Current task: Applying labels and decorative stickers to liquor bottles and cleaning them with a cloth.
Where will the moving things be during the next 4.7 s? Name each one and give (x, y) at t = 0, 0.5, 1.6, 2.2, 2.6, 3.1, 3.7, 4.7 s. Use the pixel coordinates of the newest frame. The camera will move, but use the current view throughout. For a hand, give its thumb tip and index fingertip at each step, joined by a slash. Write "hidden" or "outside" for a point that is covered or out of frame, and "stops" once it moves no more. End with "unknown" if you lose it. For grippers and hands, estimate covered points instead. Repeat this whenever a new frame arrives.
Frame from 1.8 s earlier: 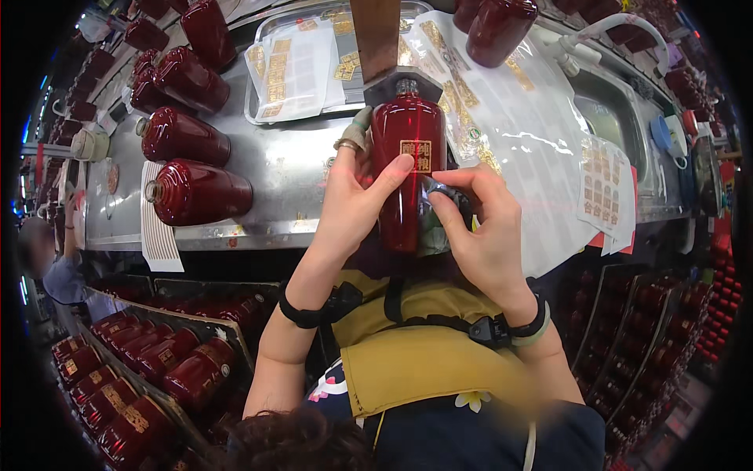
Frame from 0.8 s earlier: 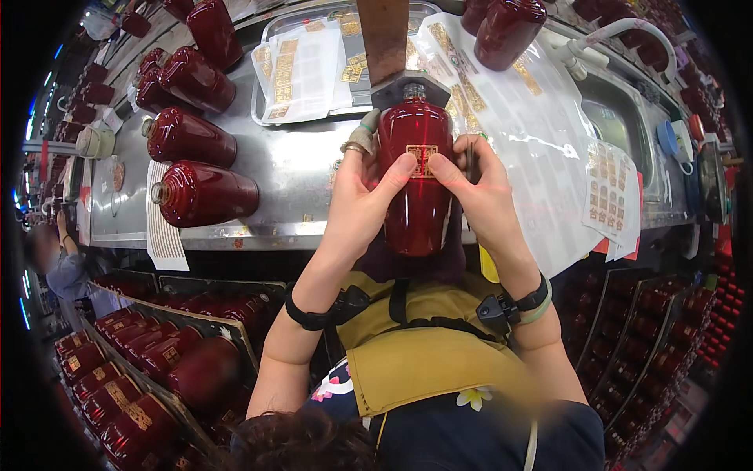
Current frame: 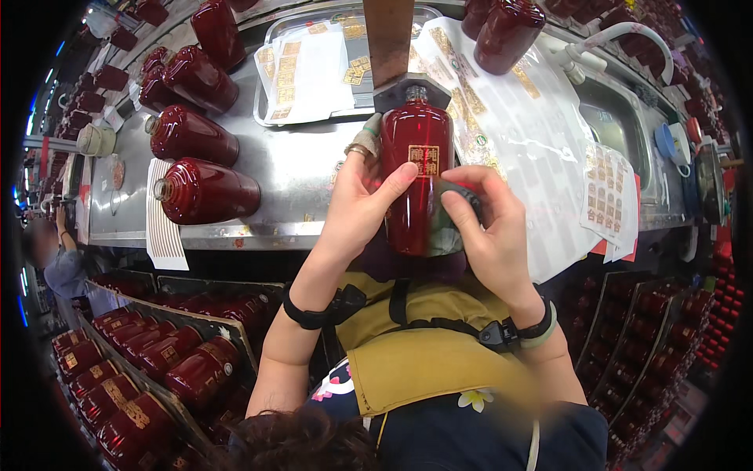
dark green scraper card: (448, 217) (446, 218) (468, 126) (431, 223) (483, 125) (393, 198) (440, 91) hidden
left hand: (415, 166)/(385, 118) (414, 166)/(385, 118) (427, 170)/(384, 117) (398, 138)/(380, 109) (414, 147)/(384, 109) (347, 129)/(367, 109) (315, 133)/(387, 122) (302, 131)/(383, 127)
right hand: (447, 194)/(450, 174) (441, 198)/(445, 184) (471, 137)/(466, 106) (457, 215)/(448, 209) (488, 136)/(492, 121) (423, 217)/(406, 207) (458, 114)/(448, 103) (413, 187)/(406, 179)

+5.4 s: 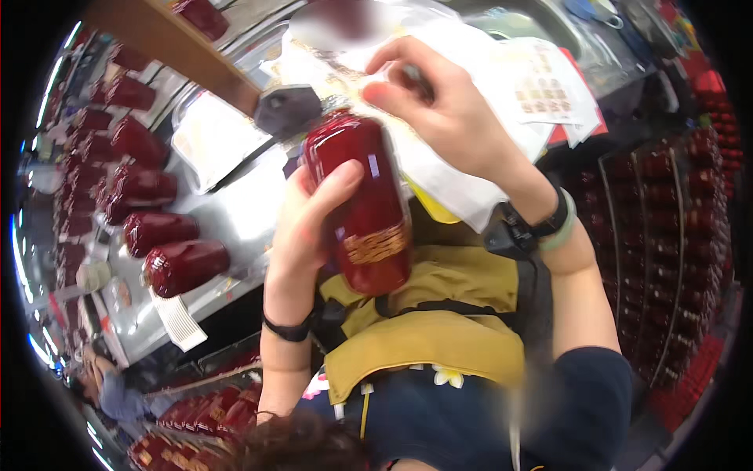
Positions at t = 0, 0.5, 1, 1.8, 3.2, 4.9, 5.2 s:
red glazed liquor bottle: (359, 203) (348, 197) (357, 202) (610, 46) (534, 2) (114, 265) (114, 265)
dark green scraper card: (414, 80) (369, 257) (453, 168) hidden hidden (386, 48) (400, 52)
small white bottle: hidden hidden hidden hidden (85, 303) (98, 247) (92, 252)
left hand: (347, 167)/(356, 147) (356, 159)/(340, 149) (374, 180)/(349, 148) (326, 118)/(283, 68) (443, 157)/(281, 44) (131, 210)/(125, 225) (128, 215)/(125, 230)
right hand: (378, 105)/(381, 89) (418, 253)/(382, 238) (453, 160)/(442, 129) (632, 39)/(631, 39) outside (358, 61)/(365, 53) (372, 63)/(382, 56)

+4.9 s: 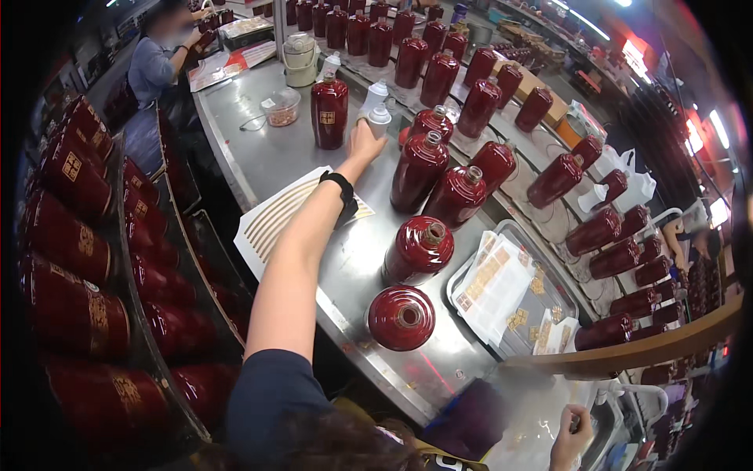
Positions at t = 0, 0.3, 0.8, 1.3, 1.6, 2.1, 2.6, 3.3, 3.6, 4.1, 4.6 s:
red glazed liquor bottle: (329, 113) (329, 113) (329, 113) (329, 113) (329, 113) (327, 111) (357, 99) (382, 104) stops
red glazed liquor bottle: (401, 318) (401, 318) (401, 318) (401, 318) (401, 318) (401, 318) (401, 318) (401, 318) (401, 318) (430, 365) (503, 427)
dark green scraper card: (574, 423) (569, 423) (568, 425) (563, 417) (560, 416) (555, 418) (551, 419) (539, 438) (529, 452) (509, 460) hidden
small white bottle: (376, 115) (373, 106) (384, 88) (384, 88) (384, 88) (384, 88) (384, 88) (384, 88) (384, 88) hidden hidden
left hand: (386, 137)/(366, 123) (377, 127)/(358, 120) (359, 108)/(345, 103) (385, 125)/(383, 120) (382, 124)/(385, 116) (366, 101)/(343, 83) (374, 120)/(343, 104) (350, 100)/(325, 102) (364, 316)/(332, 203) (440, 366)/(429, 325) (514, 410)/(501, 398)
right hand: (566, 410)/(569, 408) (562, 411)/(564, 409) (559, 413)/(562, 410) (553, 404)/(556, 402) (550, 404)/(552, 402) (546, 406)/(547, 403) (542, 411)/(543, 414) (529, 428)/(532, 427) (518, 440)/(521, 439) (485, 453)/(502, 442) (458, 461)/(527, 429)

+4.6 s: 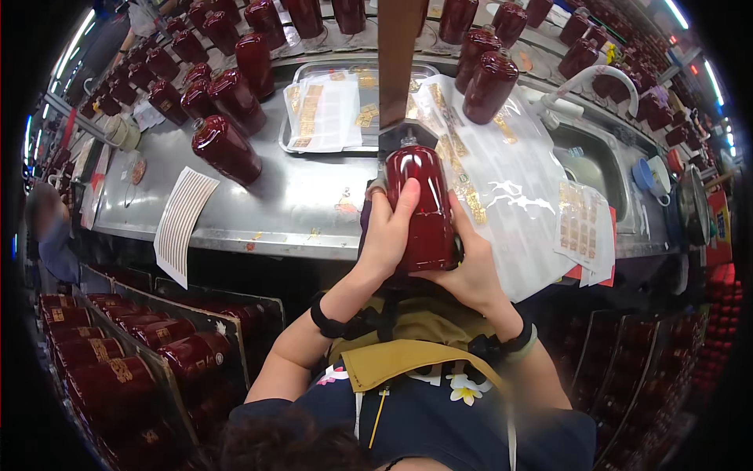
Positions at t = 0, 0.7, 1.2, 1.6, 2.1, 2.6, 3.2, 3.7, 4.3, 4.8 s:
red glazed liquor bottle: (420, 206) (400, 198) (399, 200) (403, 202) (406, 200) (409, 201) (392, 206) (395, 205) (406, 201) (406, 201)
dark green scraper card: hidden hidden hidden hidden (474, 178) (456, 167) (423, 157) (422, 155) (453, 166) (453, 166)
gold character decal: hidden (567, 203) (567, 181) (570, 168) (428, 194) (414, 187) (386, 182) (386, 180) (410, 189) (410, 189)
left hand: (409, 182)/(406, 185) (412, 208)/(395, 186) (409, 211)/(391, 186) (411, 211)/(391, 171) (388, 179)/(400, 170) (417, 201)/(396, 165) (379, 187)/(371, 164) (377, 187)/(370, 160) (413, 203)/(386, 161) (414, 204)/(387, 162)
right hand: (413, 272)/(452, 190) (564, 196)/(567, 191) (566, 183)/(570, 180) (564, 151)/(570, 148) (443, 177)/(446, 174) (419, 160)/(427, 154) (403, 152)/(411, 148) (401, 150)/(409, 151) (413, 160)/(421, 155) (413, 160)/(422, 155)

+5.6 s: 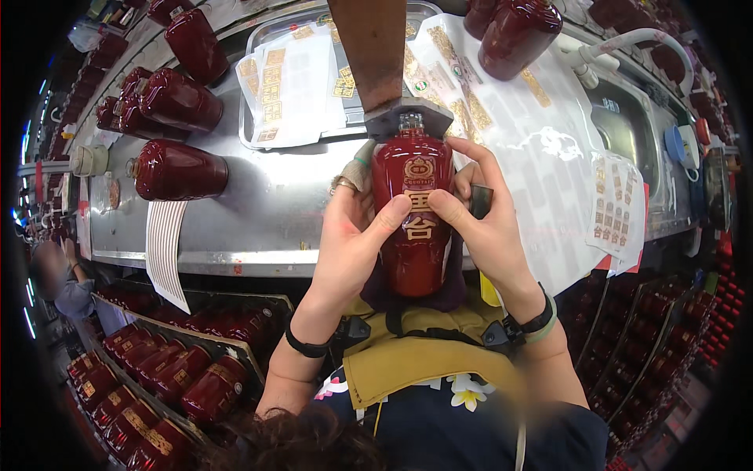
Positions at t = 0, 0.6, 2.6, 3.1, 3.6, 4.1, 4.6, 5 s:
dark green scraper card: (479, 200) (479, 202) (398, 171) (409, 267) (506, 209) (467, 153) (460, 140) (490, 140)
left hand: (407, 198)/(377, 147) (408, 199)/(376, 148) (322, 199)/(364, 158) (317, 285)/(349, 167) (364, 206)/(350, 134) (417, 207)/(373, 148) (418, 212)/(387, 161) (437, 256)/(420, 185)
right hand: (426, 199)/(447, 145) (427, 200)/(446, 146) (437, 206)/(422, 194) (431, 276)/(414, 287) (517, 203)/(514, 183) (418, 158)/(442, 142) (411, 143)/(436, 146) (440, 139)/(445, 128)

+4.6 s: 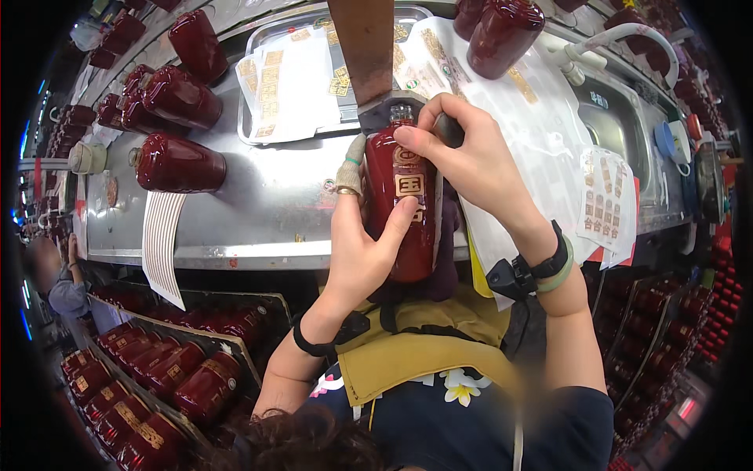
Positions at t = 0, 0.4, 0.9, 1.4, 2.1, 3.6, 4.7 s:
red glazed liquor bottle: (404, 203) (409, 202) (390, 230) (378, 200) (404, 210) (405, 199) (403, 200)
dark green scraper card: (447, 130) (476, 129) hidden hidden (426, 196) (453, 154) (458, 120)
gold character decal: (408, 185) (411, 187) (380, 177) (354, 168) (401, 185) stops
left hand: (408, 199)/(379, 152) (427, 242)/(410, 174) (307, 151)/(336, 111) (246, 159)/(294, 108) (360, 284)/(345, 164) (391, 145)/(386, 126) (401, 286)/(417, 209)
right hand: (400, 133)/(424, 137) (428, 129)/(433, 120) (382, 159)/(372, 142) (367, 147)/(373, 138) (438, 187)/(446, 161) (417, 154)/(431, 133) (469, 112)/(455, 76)

